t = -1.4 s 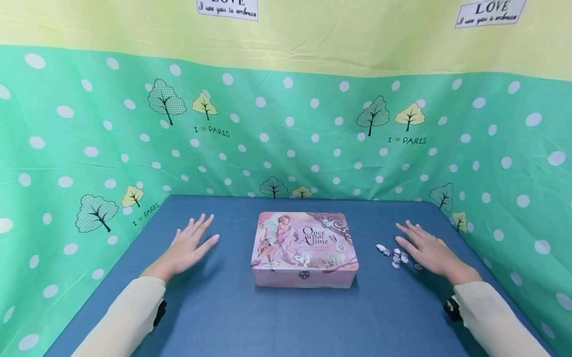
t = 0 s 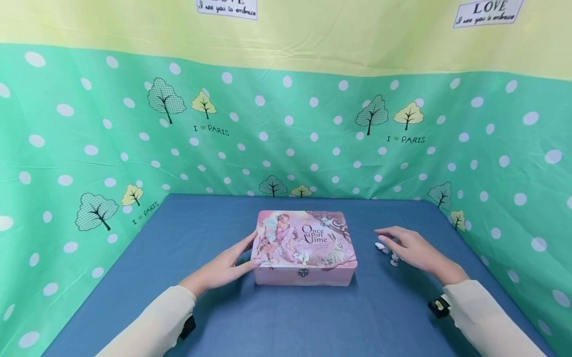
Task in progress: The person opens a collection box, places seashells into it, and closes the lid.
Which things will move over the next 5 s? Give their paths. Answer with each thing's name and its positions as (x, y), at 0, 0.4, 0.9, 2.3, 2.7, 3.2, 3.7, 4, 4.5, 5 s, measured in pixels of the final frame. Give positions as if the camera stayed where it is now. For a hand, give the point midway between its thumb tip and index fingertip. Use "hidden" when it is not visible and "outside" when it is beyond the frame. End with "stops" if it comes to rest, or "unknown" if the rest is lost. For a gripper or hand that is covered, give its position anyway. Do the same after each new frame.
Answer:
right hand: (376, 238) (360, 237) (339, 244) (298, 292) (301, 288) (303, 288) (303, 289) (303, 289) (301, 290) (295, 289)

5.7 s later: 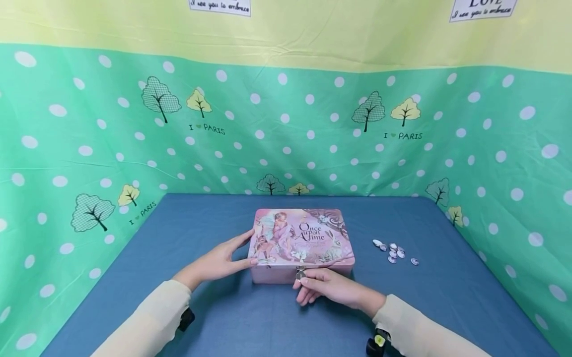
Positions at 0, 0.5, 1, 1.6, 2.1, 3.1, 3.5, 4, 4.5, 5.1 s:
pink tin box with hinged lid: (301, 244) (301, 243) (301, 243) (301, 243) (300, 243) (301, 239) (300, 234) (300, 229) stops
left hand: (249, 246) (248, 241) (245, 233) (244, 223) (246, 216) (245, 204) (244, 196) (245, 188) (248, 182) (250, 181)
right hand: (292, 289) (291, 279) (291, 263) (292, 251) (314, 239) (347, 210) (344, 201) (340, 193) (335, 187) (333, 187)

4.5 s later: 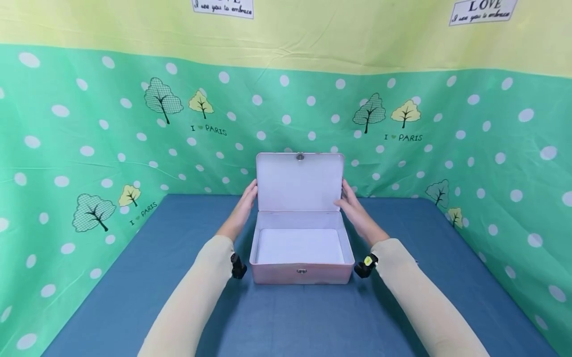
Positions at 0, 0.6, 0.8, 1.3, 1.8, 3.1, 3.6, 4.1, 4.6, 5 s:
left hand: (250, 182) (252, 182) (252, 182) (255, 183) (257, 189) (253, 203) (252, 231) (248, 246) unknown
right hand: (336, 188) (334, 188) (333, 189) (331, 192) (329, 200) (339, 208) (344, 210) (350, 214) (364, 225) (372, 238)

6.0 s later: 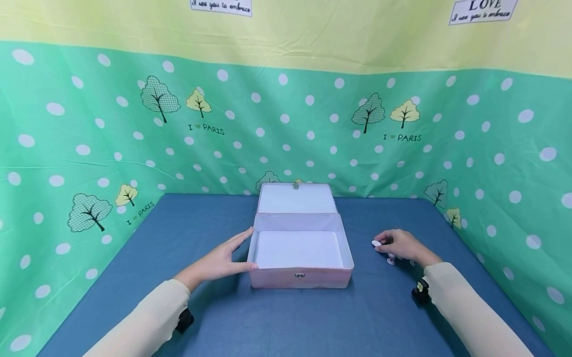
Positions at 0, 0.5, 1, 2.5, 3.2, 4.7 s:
small white seashell: (376, 243) (375, 240) (372, 227) (297, 206) (277, 217) (274, 244)
right hand: (373, 248) (372, 243) (367, 230) (291, 209) (271, 220) (288, 219)

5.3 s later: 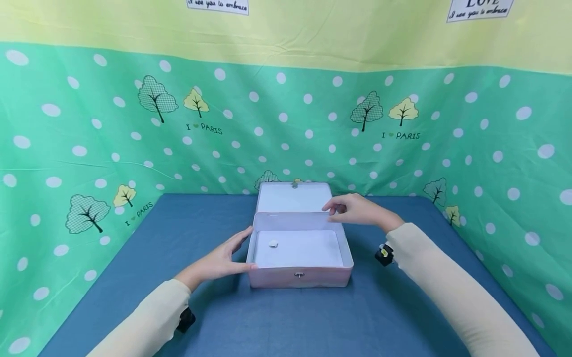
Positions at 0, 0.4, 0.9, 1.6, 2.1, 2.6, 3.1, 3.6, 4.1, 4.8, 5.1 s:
small purple seashell: (383, 247) (383, 247) (383, 247) (383, 247) (382, 245) (376, 234) (361, 219) (338, 210) (314, 205) (288, 213) (284, 217)
right hand: (322, 218) (347, 223) (370, 239) (378, 249) (377, 248) (371, 236) (356, 221) (334, 213) (308, 209) (281, 216) (279, 219)

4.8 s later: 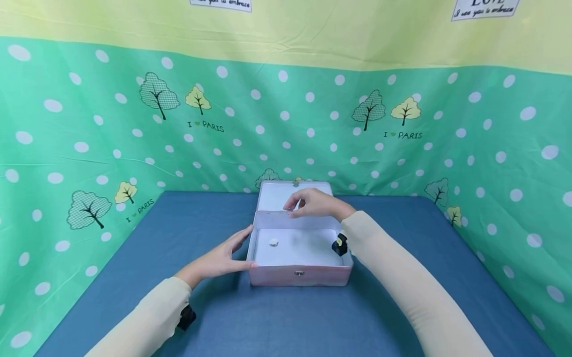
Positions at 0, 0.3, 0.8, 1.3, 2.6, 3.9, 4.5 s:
small purple seashell: (289, 212) (285, 215) (273, 232) stops
right hand: (282, 215) (280, 218) (279, 218) (285, 215) (355, 219) (387, 247) (387, 247)

